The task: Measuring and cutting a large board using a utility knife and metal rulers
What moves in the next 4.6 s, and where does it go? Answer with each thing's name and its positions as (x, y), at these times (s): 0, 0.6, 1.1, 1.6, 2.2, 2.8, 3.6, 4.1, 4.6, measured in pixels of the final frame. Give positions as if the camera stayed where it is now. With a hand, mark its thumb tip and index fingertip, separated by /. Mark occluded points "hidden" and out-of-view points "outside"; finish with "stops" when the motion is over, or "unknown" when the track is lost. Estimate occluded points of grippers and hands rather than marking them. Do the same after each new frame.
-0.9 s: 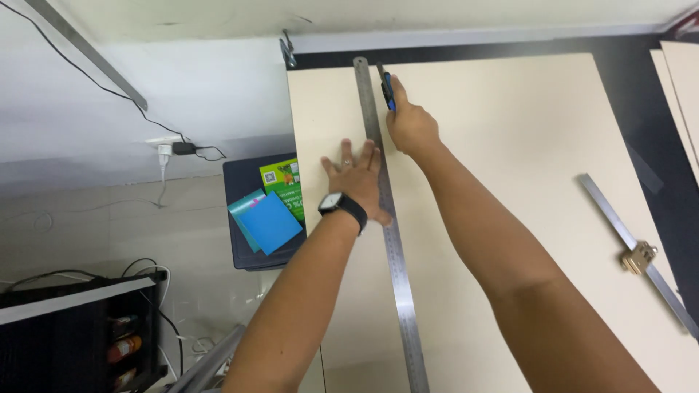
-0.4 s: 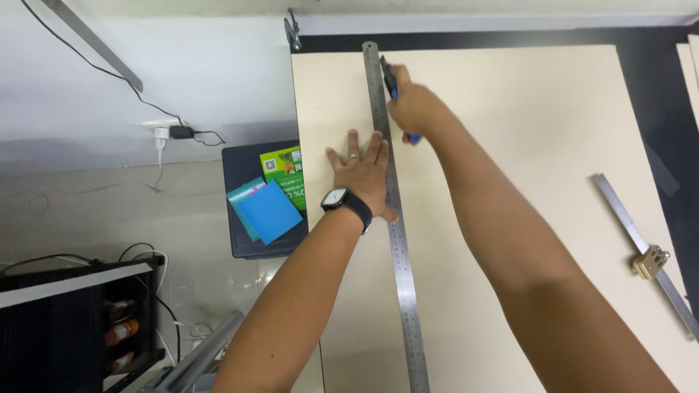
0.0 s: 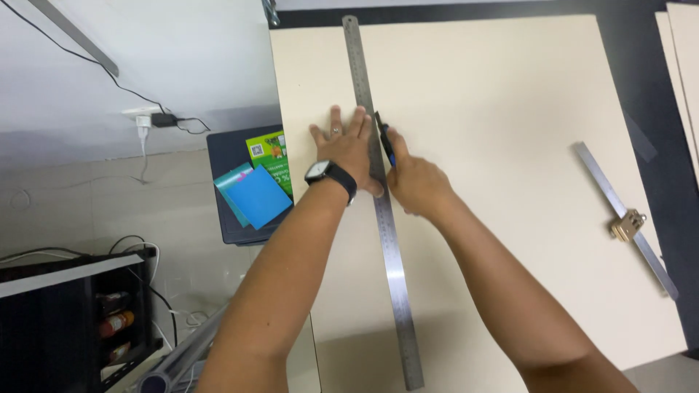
blue and black utility knife: (387, 143) (419, 285) (467, 260) (374, 52) (375, 51) (381, 105) (408, 230) (423, 308) (450, 193)
right hand: (395, 173)/(391, 139) (430, 331)/(430, 278) (472, 289)/(460, 235) (387, 70)/(377, 36) (385, 67)/(376, 38) (385, 130)/(382, 98) (417, 260)/(412, 220) (434, 350)/(433, 298) (455, 223)/(449, 171)

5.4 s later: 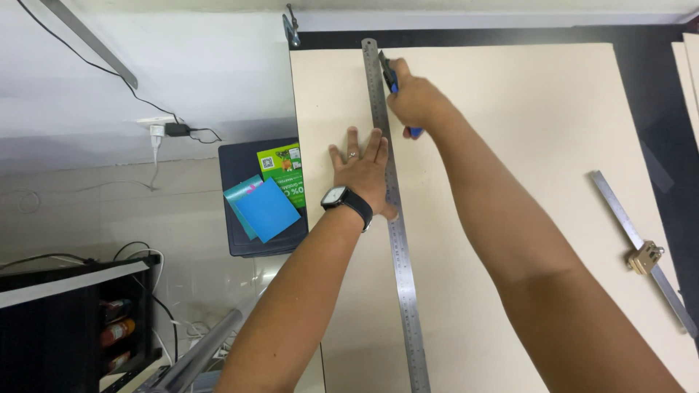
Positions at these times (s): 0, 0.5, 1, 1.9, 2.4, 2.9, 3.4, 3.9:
blue and black utility knife: (391, 80) (403, 164) (425, 287) (392, 80) (386, 83) (396, 149) (446, 229) (496, 320)
long steel ruler: (395, 222) (395, 222) (395, 222) (395, 222) (395, 222) (395, 222) (395, 222) (389, 255)
left hand: (392, 216)/(383, 142) (394, 218)/(384, 142) (396, 219)/(383, 139) (391, 216)/(380, 141) (387, 214)/(378, 139) (390, 213)/(378, 138) (391, 217)/(379, 142) (381, 228)/(363, 163)
right hand: (389, 103)/(389, 73) (413, 193)/(407, 161) (435, 326)/(434, 275) (396, 104)/(396, 72) (383, 100)/(384, 70) (400, 179)/(398, 144) (447, 260)/(448, 220) (491, 348)/(504, 311)

